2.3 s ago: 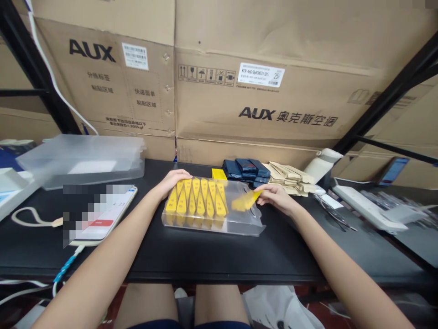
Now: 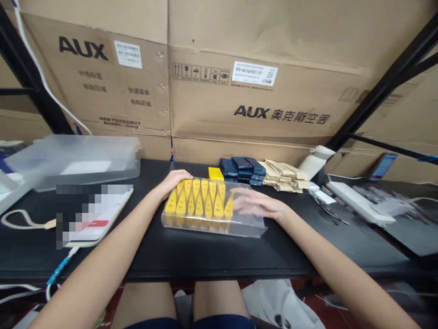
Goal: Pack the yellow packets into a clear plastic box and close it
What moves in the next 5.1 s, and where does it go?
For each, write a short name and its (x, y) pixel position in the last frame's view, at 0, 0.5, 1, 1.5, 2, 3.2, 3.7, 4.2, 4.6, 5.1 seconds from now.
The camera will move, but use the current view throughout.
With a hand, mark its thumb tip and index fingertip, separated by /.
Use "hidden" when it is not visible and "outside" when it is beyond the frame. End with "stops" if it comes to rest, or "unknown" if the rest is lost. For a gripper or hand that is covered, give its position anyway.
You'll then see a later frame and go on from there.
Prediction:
right hand: (244, 199)/(231, 191) (244, 201)/(229, 190) (236, 209)/(224, 195) (231, 222)/(224, 200) (229, 219)/(221, 193) (227, 223)/(222, 186) (228, 227)/(222, 187) (227, 230)/(220, 189) (227, 221)/(219, 196) (229, 210)/(223, 198)

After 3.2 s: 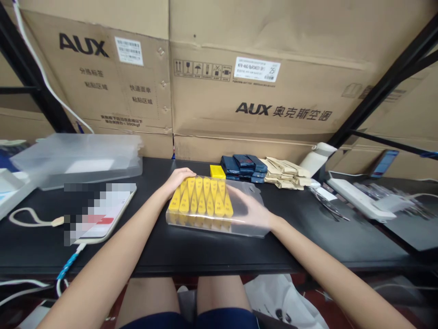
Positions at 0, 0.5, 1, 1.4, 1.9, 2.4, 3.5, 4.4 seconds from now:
clear plastic box with yellow packets: (217, 207) (218, 208) (218, 207) (218, 208) (217, 206) (219, 207) (217, 211) (216, 217)
yellow wedge-shaped packet: (228, 206) (230, 206) (229, 204) (228, 205) (229, 204) (232, 207) (228, 217) (228, 217)
right hand: (230, 222)/(225, 185) (232, 225)/(225, 186) (231, 228)/(224, 188) (231, 219)/(222, 195) (233, 208)/(226, 197) (241, 200)/(232, 203) (258, 186)/(258, 181) (217, 182)/(211, 175)

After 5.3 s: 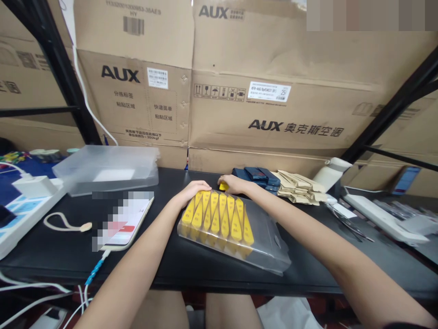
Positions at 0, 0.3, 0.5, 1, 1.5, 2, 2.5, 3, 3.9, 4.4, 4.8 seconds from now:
clear plastic box with yellow packets: (231, 230) (231, 230) (231, 231) (231, 230) (228, 217) (226, 211) stops
yellow wedge-shaped packet: (223, 186) (221, 183) (223, 185) (247, 174) (274, 182) (280, 177) (280, 183) (280, 194) (273, 197) stops
left hand: (211, 189)/(209, 190) (211, 190)/(209, 190) (211, 189)/(209, 190) (212, 189)/(210, 190) (209, 185)/(205, 185) (205, 182)/(200, 180) stops
right hand: (226, 194)/(217, 186) (223, 192)/(218, 185) (225, 192)/(220, 186) (253, 178)/(250, 167) (277, 183)/(285, 178) (279, 184)/(290, 178) (288, 178)/(288, 183) (285, 182)/(286, 183) (282, 182)/(283, 185) stops

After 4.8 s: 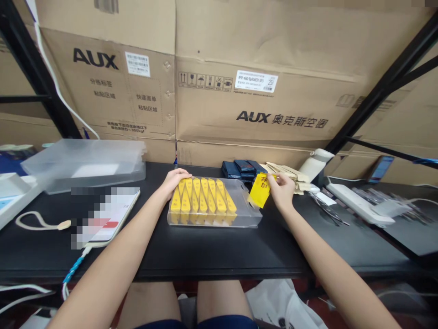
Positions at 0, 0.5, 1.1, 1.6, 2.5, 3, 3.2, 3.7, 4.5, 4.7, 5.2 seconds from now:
yellow wedge-shaped packet: (260, 190) (252, 192) (251, 208) (248, 208) (238, 202) (236, 196) (233, 194) stops
right hand: (268, 174)/(269, 178) (258, 178)/(261, 184) (246, 190)/(248, 196) (247, 192)/(244, 197) (249, 190)/(240, 192) (252, 196)/(240, 191) (256, 208)/(241, 190) (251, 206)/(237, 192) (231, 199)/(224, 193) (230, 202)/(222, 194) (231, 192)/(225, 189)

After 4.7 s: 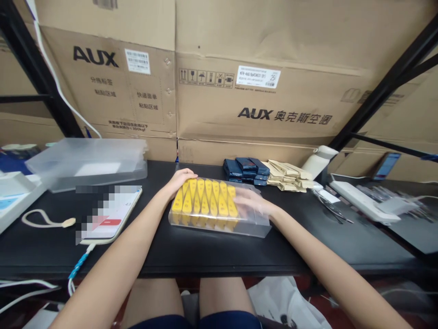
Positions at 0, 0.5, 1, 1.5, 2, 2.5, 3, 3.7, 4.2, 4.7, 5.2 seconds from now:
yellow wedge-shaped packet: (232, 195) (232, 192) (234, 193) (238, 201) (241, 204) (245, 206) (244, 204) (240, 198) (239, 197) (233, 192) (232, 192)
right hand: (232, 199)/(224, 192) (232, 190)/(227, 187) (233, 197)/(226, 186) (234, 195)/(225, 185) (238, 196)/(231, 189) (239, 197)/(235, 195) (238, 195)/(234, 193) (238, 197)/(231, 186) (240, 199)/(231, 187) (233, 198)/(228, 187) (234, 201)/(229, 186)

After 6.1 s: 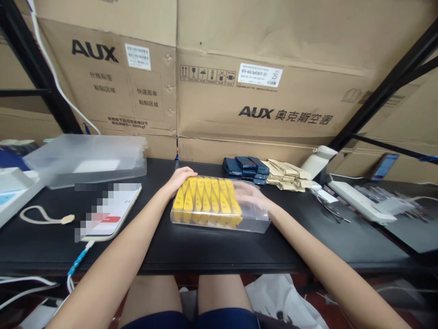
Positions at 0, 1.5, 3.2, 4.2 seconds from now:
clear plastic box with yellow packets: (219, 204) (219, 205) hidden (258, 162)
yellow wedge-shaped packet: (231, 190) (230, 190) (207, 157) (259, 157)
right hand: (235, 197)/(228, 183) (236, 200)/(227, 184) (239, 154)/(233, 160) (279, 158)/(282, 135)

